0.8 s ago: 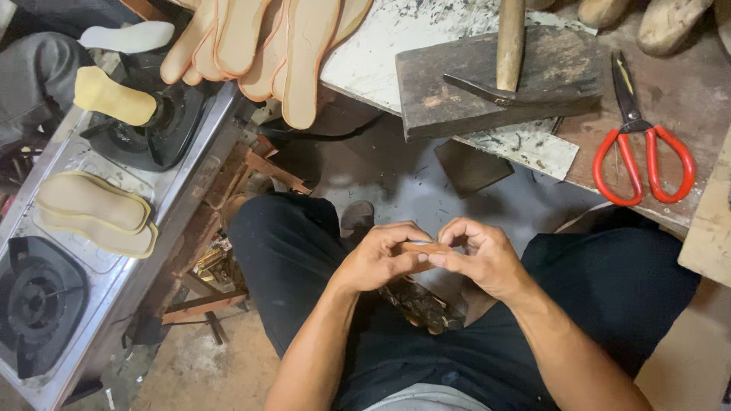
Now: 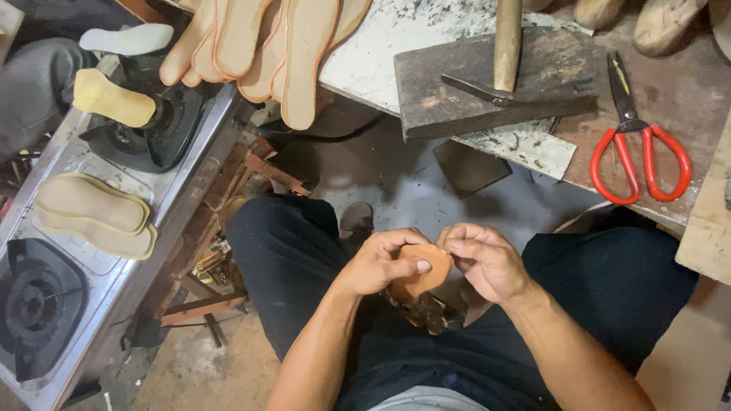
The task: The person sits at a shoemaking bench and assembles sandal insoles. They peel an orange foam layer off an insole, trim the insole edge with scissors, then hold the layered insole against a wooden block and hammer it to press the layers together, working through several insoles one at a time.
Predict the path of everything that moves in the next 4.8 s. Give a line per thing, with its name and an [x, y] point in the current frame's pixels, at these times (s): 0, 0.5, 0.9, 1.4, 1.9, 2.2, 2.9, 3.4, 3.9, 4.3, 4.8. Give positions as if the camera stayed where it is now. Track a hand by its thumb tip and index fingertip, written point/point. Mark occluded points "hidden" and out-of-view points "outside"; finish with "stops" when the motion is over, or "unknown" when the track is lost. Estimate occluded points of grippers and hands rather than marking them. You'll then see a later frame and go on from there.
orange and beige layered insole: [420, 269] [408, 207] [381, 215] [381, 215] [387, 222] [385, 222] [399, 230] [406, 218] [393, 216] [396, 273] [393, 265]
left hand: [425, 265]/[432, 251] [433, 261]/[439, 244] [405, 234]/[409, 216] [408, 237]/[412, 218] [409, 249]/[418, 229] [414, 251]/[420, 234] [425, 265]/[431, 244] [429, 251]/[436, 231] [344, 195]/[345, 196] [283, 239]/[337, 219] [381, 254]/[378, 232]
right hand: [456, 242]/[450, 250] [463, 218]/[473, 202] [452, 236]/[451, 235] [446, 245]/[439, 236] [452, 237]/[448, 246] [445, 249]/[443, 246] [450, 240]/[446, 245] [464, 220]/[451, 228] [438, 249]/[452, 245] [455, 256]/[459, 241] [424, 301]/[424, 261]

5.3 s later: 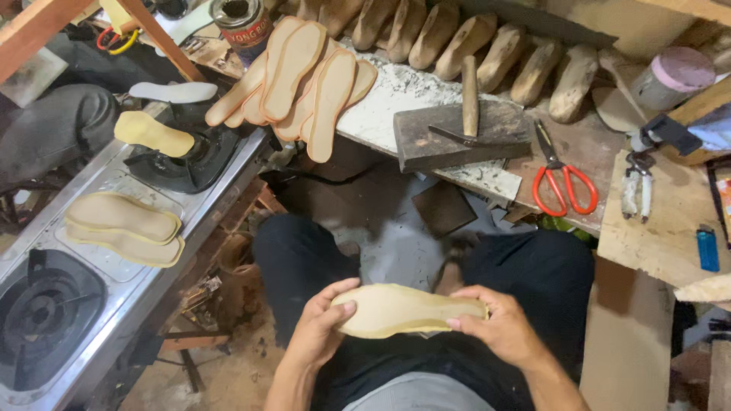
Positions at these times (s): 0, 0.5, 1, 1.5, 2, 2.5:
orange and beige layered insole: [405, 311] [411, 307] [356, 196] [427, 141] [429, 144] [421, 148]
wooden-handled hammer: [469, 108] [469, 108] [471, 94] [550, 100] [487, 86] [423, 61]
left hand: [352, 303]/[358, 282] [370, 314]/[382, 299] [340, 219]/[336, 200] [400, 155]/[398, 138] [406, 151]/[403, 138] [407, 148]/[406, 133]
right hand: [454, 321]/[451, 300] [458, 289]/[452, 268] [452, 125]/[483, 118] [546, 103]/[521, 115] [502, 108]/[474, 112] [416, 105]/[440, 85]

